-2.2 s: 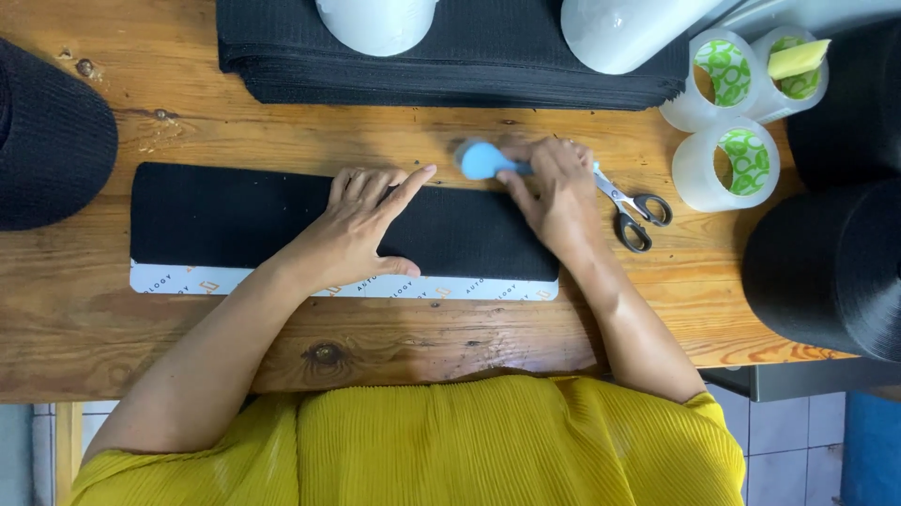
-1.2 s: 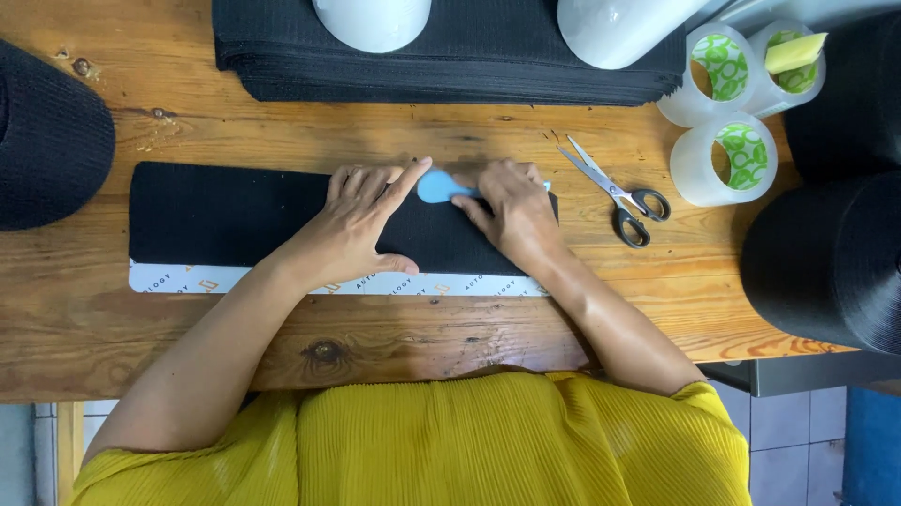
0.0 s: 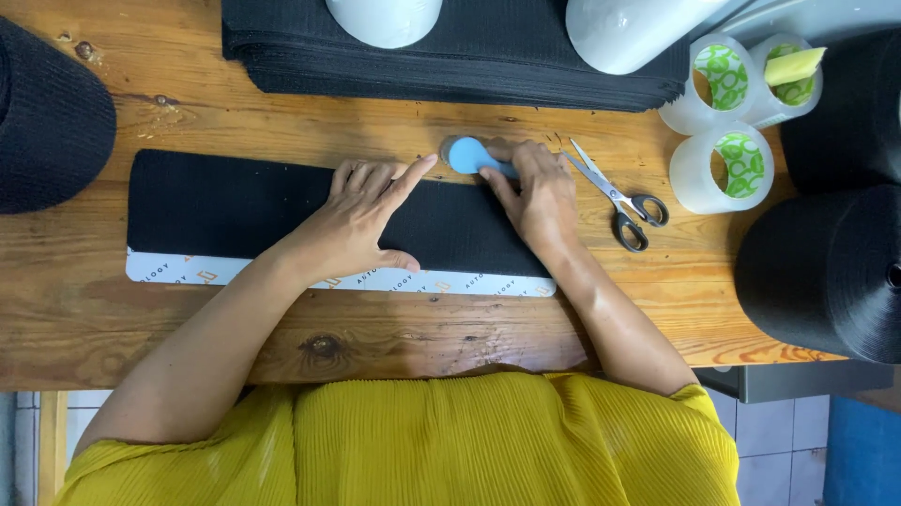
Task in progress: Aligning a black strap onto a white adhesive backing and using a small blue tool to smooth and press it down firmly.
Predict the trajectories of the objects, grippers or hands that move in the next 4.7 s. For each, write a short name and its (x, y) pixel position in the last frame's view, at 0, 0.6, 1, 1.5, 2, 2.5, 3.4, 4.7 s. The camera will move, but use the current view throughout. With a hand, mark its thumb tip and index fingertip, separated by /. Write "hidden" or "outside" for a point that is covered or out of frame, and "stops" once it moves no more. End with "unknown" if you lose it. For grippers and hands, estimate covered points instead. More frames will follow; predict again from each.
small light blue brush: (484, 160) (460, 182) (486, 158) (441, 223) (438, 213) (426, 242) (436, 219) (445, 202)
left hand: (423, 275)/(428, 157) (424, 276)/(427, 159) (423, 275)/(428, 160) (389, 267)/(403, 135) (390, 272)/(404, 139) stops
right hand: (477, 171)/(492, 158) (458, 194)/(484, 192) (478, 168)/(499, 161) (442, 233)/(450, 219) (441, 222)/(447, 206) (430, 246)/(432, 233) (440, 224)/(445, 213) (448, 215)/(469, 205)

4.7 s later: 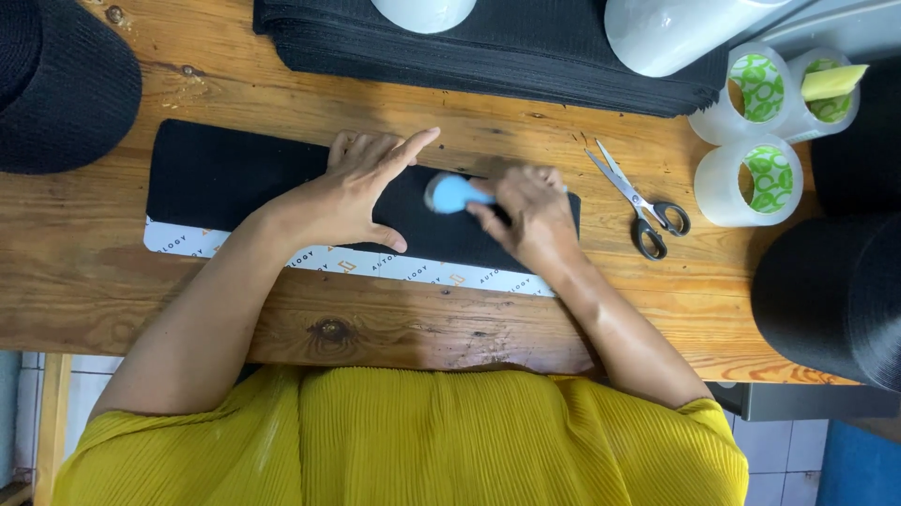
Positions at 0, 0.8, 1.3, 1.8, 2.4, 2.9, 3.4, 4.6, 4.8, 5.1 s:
small light blue brush: (466, 194) (494, 166) (486, 174) (469, 192) (465, 197) (493, 163) (502, 154) stops
left hand: (406, 256)/(431, 131) (409, 256)/(432, 131) (409, 256)/(434, 130) (408, 257)/(433, 134) (409, 258)/(434, 135) (410, 258)/(433, 132) (434, 219)/(425, 208) (431, 196)/(421, 191) (428, 200)/(422, 196) (434, 208)/(425, 211)
right hand: (468, 208)/(490, 200) (490, 179)/(505, 164) (484, 185)/(504, 179) (473, 206)/(482, 192) (469, 210)/(476, 192) (495, 179)/(508, 164) (503, 168)/(517, 153) stops

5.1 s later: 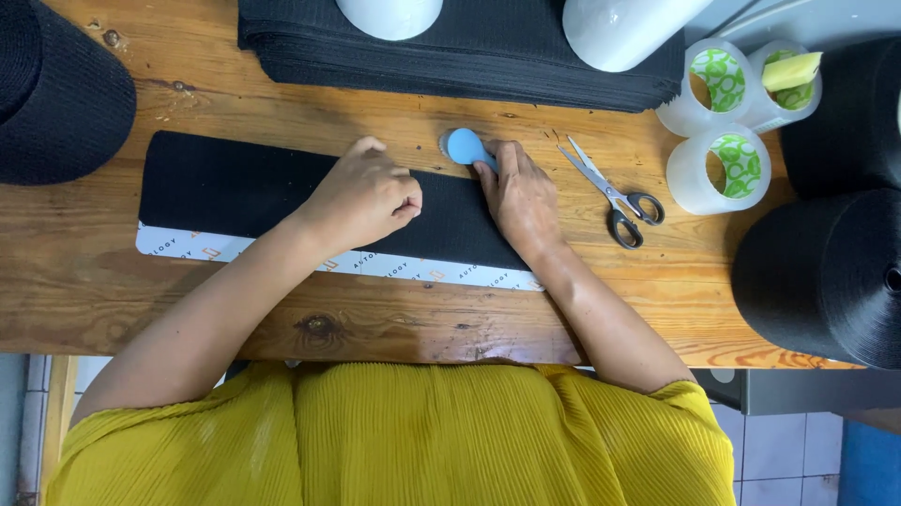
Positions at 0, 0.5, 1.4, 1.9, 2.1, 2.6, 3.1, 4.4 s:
small light blue brush: (474, 152) (475, 151) (474, 152) (473, 151) (475, 153) (474, 153) (472, 153) (428, 205)
left hand: (411, 206)/(402, 208) (415, 197)/(412, 205) (412, 208)/(403, 208) (407, 207)/(404, 205) (404, 210)/(401, 210) (414, 208)/(417, 207) (394, 179)/(381, 185) (400, 256)/(391, 175)
right hand: (477, 167)/(491, 151) (477, 167)/(490, 151) (478, 167)/(489, 151) (477, 167)/(489, 151) (478, 166)/(490, 150) (477, 167)/(489, 152) (476, 167)/(489, 151) (422, 217)/(445, 220)

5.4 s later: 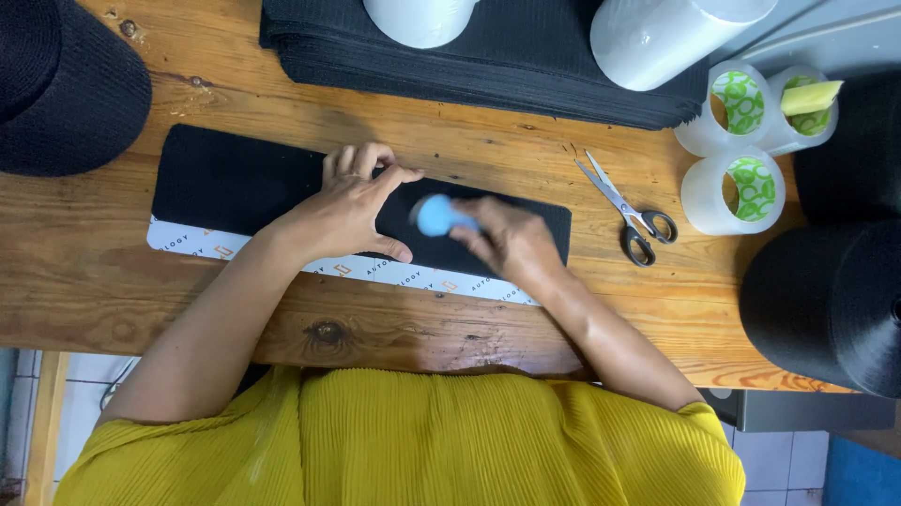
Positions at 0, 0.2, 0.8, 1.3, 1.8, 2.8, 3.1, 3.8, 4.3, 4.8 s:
small light blue brush: (450, 216) (463, 197) (458, 203) (469, 195) (461, 208) (496, 156) (515, 153) (499, 152) (448, 214) (454, 202)
right hand: (447, 229)/(454, 214) (460, 206)/(477, 197) (467, 215)/(485, 215) (471, 207)/(481, 196) (464, 215)/(478, 212) (496, 183)/(509, 172) (516, 172)/(525, 155) (514, 168)/(515, 168) (448, 224)/(454, 206) (448, 216)/(463, 198)

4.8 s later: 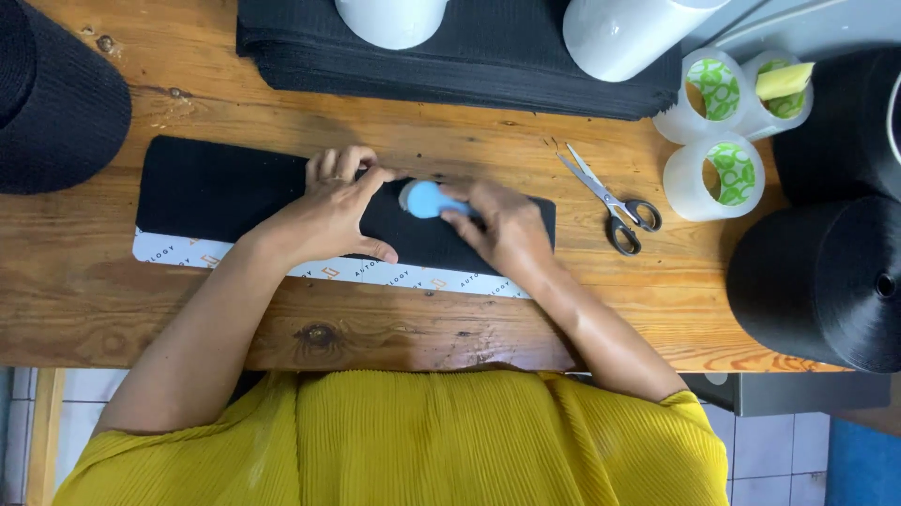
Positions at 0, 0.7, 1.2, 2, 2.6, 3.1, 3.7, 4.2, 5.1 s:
small light blue brush: (438, 201) (462, 173) (444, 192) (415, 236) (417, 313) (421, 254) (533, 175) (423, 236) (408, 279)
left hand: (401, 265)/(390, 182) (400, 265)/(392, 184) (380, 273)/(396, 181) stops
right hand: (433, 214)/(446, 196) (457, 184)/(472, 173) (445, 200)/(450, 184) (409, 248)/(431, 238) (421, 315)/(410, 306) (427, 261)/(417, 247) (533, 179)/(538, 152) (428, 241)/(424, 218) (417, 271)/(407, 270)

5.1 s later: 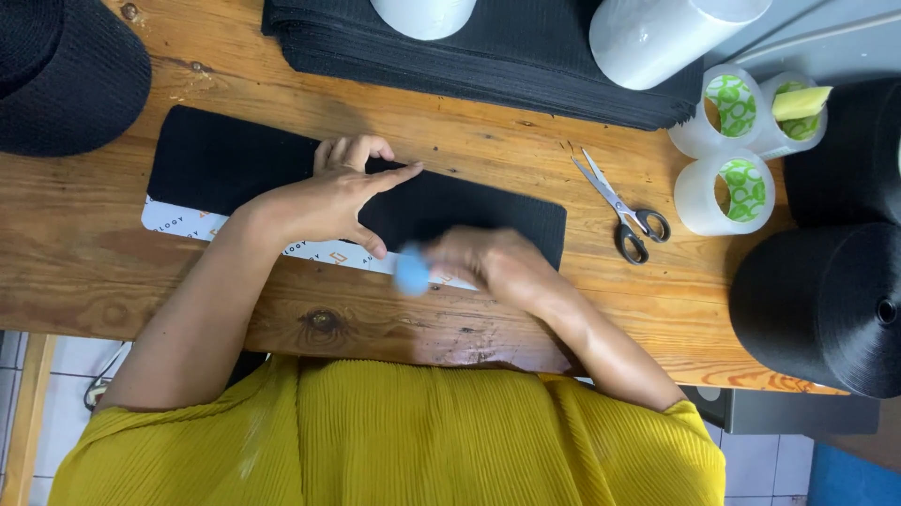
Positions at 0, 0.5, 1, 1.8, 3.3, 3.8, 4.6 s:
small light blue brush: (418, 270) (425, 290) (423, 307) (449, 296) (473, 212) (510, 190) (533, 161)
left hand: (385, 264)/(411, 172) (387, 265)/(415, 171) (409, 268)/(397, 239) (431, 321)/(447, 278) (391, 267)/(405, 170) (393, 265)/(407, 169) (395, 251)/(406, 169)
right hand: (428, 263)/(417, 262) (441, 300)/(409, 272) (444, 317)/(418, 289) (461, 296)/(462, 286) (482, 221)/(478, 196) (513, 197)/(520, 190) (533, 177)/(541, 158)

